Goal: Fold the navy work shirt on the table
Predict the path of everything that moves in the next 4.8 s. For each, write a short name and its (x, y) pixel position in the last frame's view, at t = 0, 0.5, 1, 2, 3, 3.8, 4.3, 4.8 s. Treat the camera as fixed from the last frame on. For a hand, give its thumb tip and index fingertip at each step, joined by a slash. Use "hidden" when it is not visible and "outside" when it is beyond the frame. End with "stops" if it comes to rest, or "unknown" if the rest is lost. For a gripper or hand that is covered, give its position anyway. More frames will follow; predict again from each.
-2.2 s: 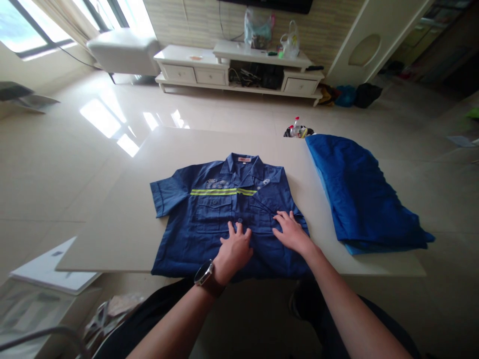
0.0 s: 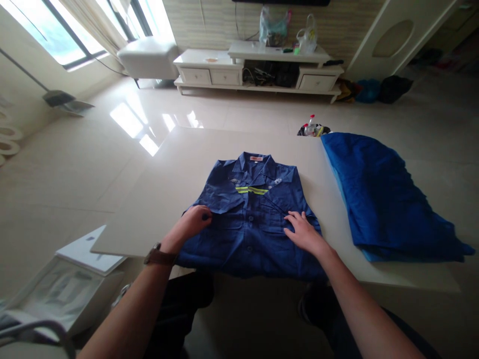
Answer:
left hand: (210, 219)/(213, 220) (211, 219)/(209, 204) (212, 217)/(219, 205) (212, 218)/(224, 205) (223, 221)/(219, 202) (240, 243)/(240, 214) stops

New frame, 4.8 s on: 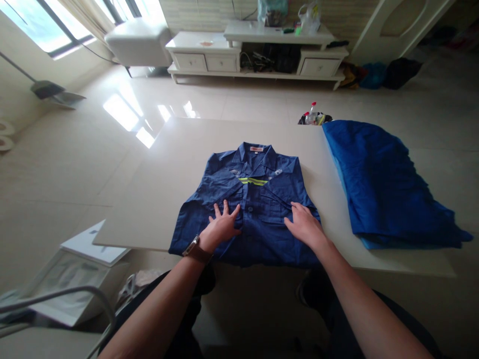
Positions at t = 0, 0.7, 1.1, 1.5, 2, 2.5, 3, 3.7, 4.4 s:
navy work shirt with yellow stripe: (250, 203) (250, 204) (250, 204) (250, 202) (251, 199) (253, 194) stops
left hand: (238, 233)/(239, 205) (238, 233)/(240, 204) (237, 237)/(239, 209) (236, 236)/(239, 206) (239, 234)/(240, 212) (239, 225)/(242, 203) (242, 228)/(246, 212) (240, 225)/(245, 219) (238, 231)/(244, 211)
right hand: (286, 217)/(288, 209) (284, 216)/(282, 218) (285, 221)/(285, 226) (283, 229)/(282, 213) (279, 222)/(279, 221) (280, 225)/(278, 208) (264, 235)/(259, 231) (258, 247)/(255, 243) (256, 246)/(255, 244)

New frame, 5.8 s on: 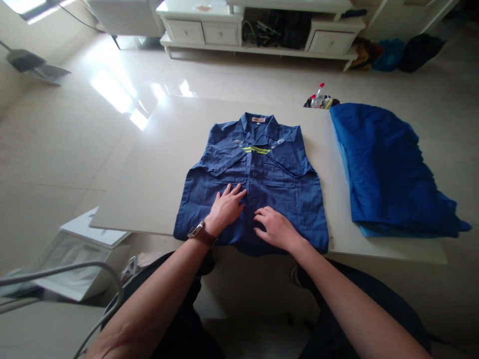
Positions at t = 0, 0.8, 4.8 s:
navy work shirt with yellow stripe: (253, 181) (251, 184) (258, 237)
left hand: (243, 203)/(247, 190) (249, 211)/(256, 200) unknown
right hand: (255, 228)/(253, 222) (269, 218)/(265, 210) (349, 260)/(348, 255)

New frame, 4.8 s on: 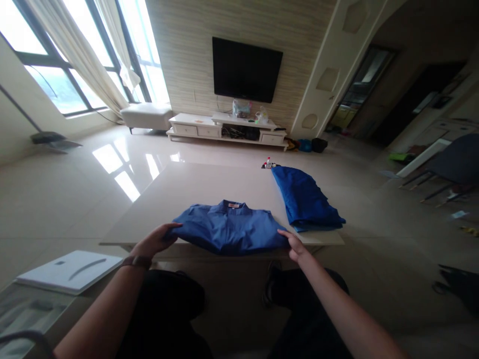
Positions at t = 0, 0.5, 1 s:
navy work shirt with yellow stripe: (231, 229) (279, 217) (332, 166)
right hand: (277, 231)/(277, 230) (349, 206)/(351, 205) (359, 187)/(360, 187)

